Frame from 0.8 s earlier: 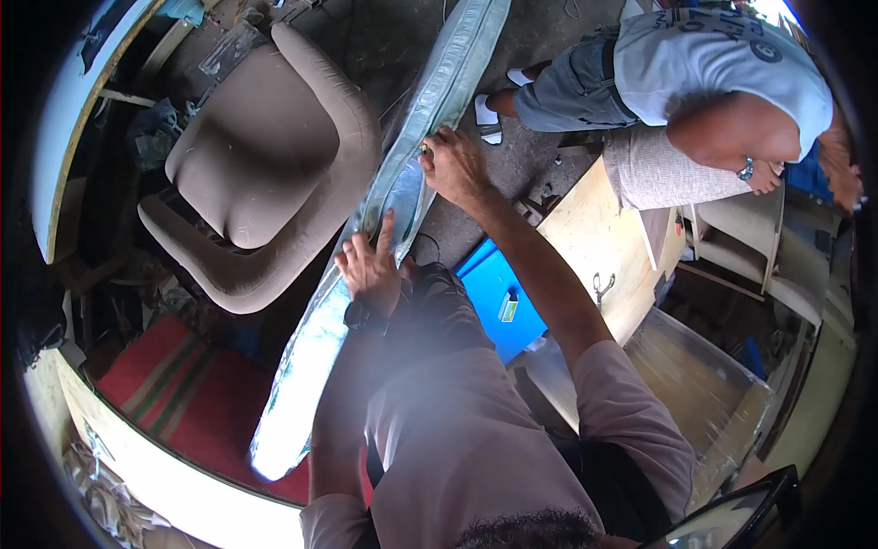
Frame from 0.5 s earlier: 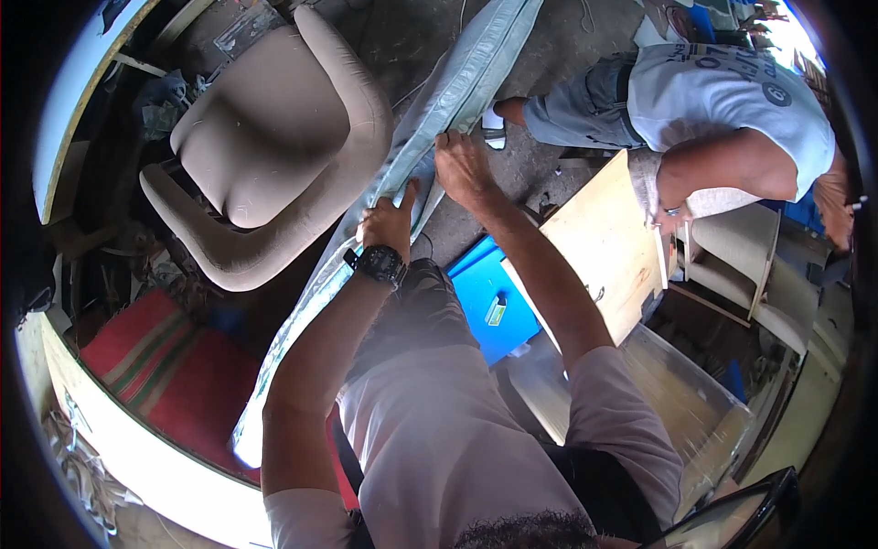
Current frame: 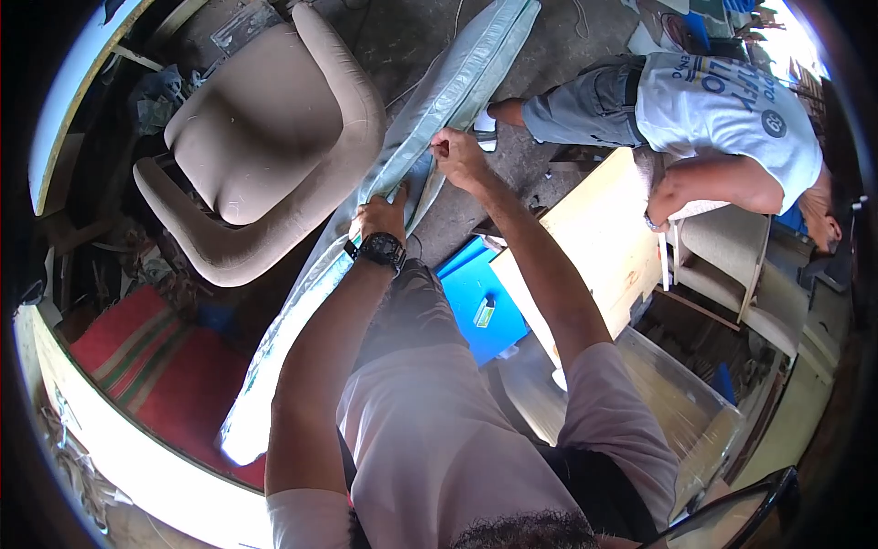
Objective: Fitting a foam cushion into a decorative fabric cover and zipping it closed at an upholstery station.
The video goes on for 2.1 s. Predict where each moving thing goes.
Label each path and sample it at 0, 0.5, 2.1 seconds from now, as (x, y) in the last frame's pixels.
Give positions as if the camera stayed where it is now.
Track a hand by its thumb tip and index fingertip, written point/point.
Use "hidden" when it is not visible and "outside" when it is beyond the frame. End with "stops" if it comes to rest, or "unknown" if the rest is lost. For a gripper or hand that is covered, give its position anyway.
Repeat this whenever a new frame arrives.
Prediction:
long foam cushion in pale green fabric cover: (384, 206) (381, 201) (431, 314)
left hand: (391, 211)/(405, 187) (383, 237)/(397, 187) (392, 353)/(377, 342)
right hand: (431, 148)/(433, 144) (426, 178)/(426, 173) (492, 305)/(480, 310)

